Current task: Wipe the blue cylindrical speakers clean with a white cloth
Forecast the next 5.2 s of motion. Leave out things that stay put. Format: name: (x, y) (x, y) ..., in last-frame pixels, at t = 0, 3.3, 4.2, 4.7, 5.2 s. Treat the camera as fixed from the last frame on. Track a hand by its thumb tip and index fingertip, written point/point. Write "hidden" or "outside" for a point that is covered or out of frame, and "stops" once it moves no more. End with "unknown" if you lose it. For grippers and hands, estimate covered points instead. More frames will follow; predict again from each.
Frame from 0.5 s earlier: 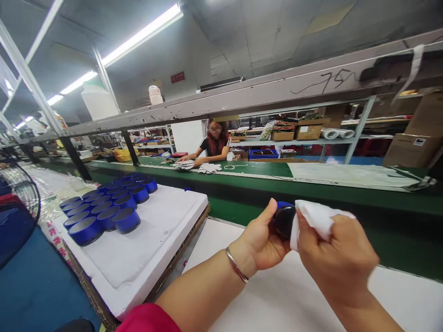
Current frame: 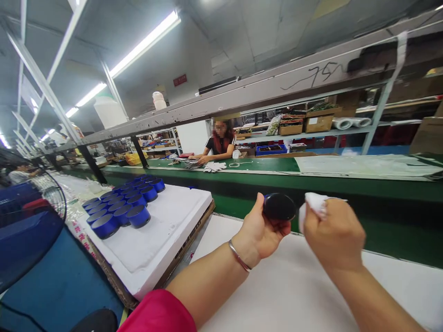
white cloth: (313, 207) (334, 211) (298, 220) (315, 228) (336, 223)
blue cylindrical speaker: (280, 207) (206, 194) stops
blue cylindrical speaker: (138, 216) (277, 212) (291, 230) (299, 240) (282, 214)
left hand: (257, 194)/(283, 204) (301, 239)/(289, 201) (298, 247)/(295, 227) (308, 259)/(299, 235) (304, 233)/(284, 200)
right hand: (307, 202)/(327, 216) (319, 192)/(330, 199) (294, 206)/(307, 222) (301, 206)/(306, 223) (328, 197)/(344, 222)

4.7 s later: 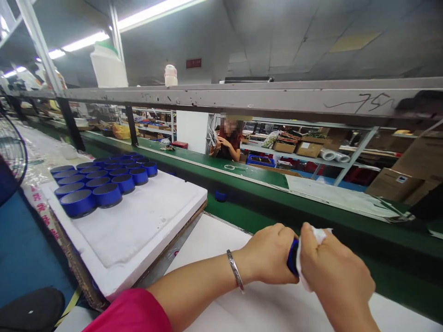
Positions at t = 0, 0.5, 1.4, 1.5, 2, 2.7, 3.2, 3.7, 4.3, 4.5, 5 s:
white cloth: (310, 247) (330, 246) (304, 235) (317, 234) (323, 242) (320, 246) (327, 246) (327, 246) (320, 241) (338, 240) (330, 243)
blue cylindrical speaker: (293, 256) (289, 230) (284, 234) (290, 235) (294, 239) (296, 243) (292, 234) (302, 241) (293, 233) (288, 226) (298, 242)
left hand: (294, 275)/(291, 250) (305, 253)/(290, 216) (293, 244)/(288, 227) (308, 259)/(290, 226) (322, 251)/(300, 225) (320, 248)/(305, 230) (303, 222)/(300, 223) (301, 219)/(303, 225) (292, 205)/(293, 225) (274, 202)/(289, 221) (301, 240)/(303, 217)
right hand: (300, 224)/(302, 241) (327, 220)/(338, 247) (304, 223)/(316, 246) (311, 224)/(324, 243) (327, 218)/(327, 240) (308, 217)/(313, 238) (319, 216)/(321, 237) (312, 215)/(315, 229) (314, 217)/(319, 235) (336, 218)/(335, 239) (322, 218)/(329, 233)

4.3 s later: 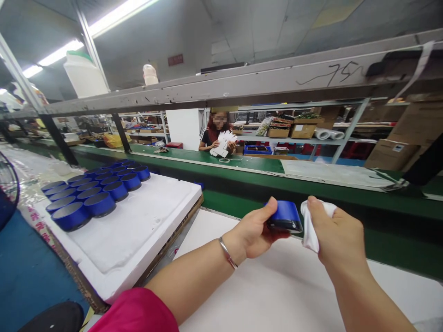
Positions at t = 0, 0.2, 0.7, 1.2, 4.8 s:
white cloth: (313, 221) (329, 218) (322, 222) (316, 226) hidden
blue cylindrical speaker: (284, 217) (281, 211) (288, 225) (289, 231) (211, 191)
blue cylindrical speaker: (132, 182) (132, 182) (132, 182) (132, 182) (302, 226)
left hand: (280, 190)/(285, 209) (265, 189)/(281, 206) (287, 222)/(293, 200) (312, 262)/(299, 223) (303, 251)/(294, 220)
right hand: (305, 198)/(311, 216) (324, 197)/(326, 217) (312, 199)/(320, 212) (302, 201)/(311, 215) unknown

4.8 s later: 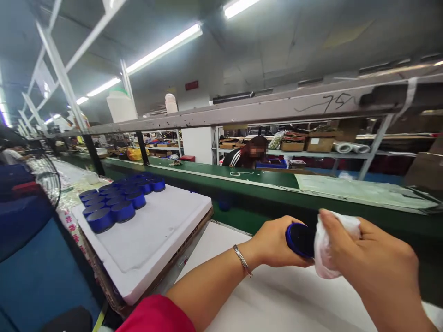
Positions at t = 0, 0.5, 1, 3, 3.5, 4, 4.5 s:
white cloth: hidden (325, 248) (309, 250) hidden hidden (338, 249) (348, 241)
blue cylindrical speaker: (302, 241) (302, 254) (290, 244) hidden hidden (285, 229) (277, 221)
left hand: (314, 273)/(304, 238) (322, 285)/(318, 258) (311, 280)/(307, 250) unknown

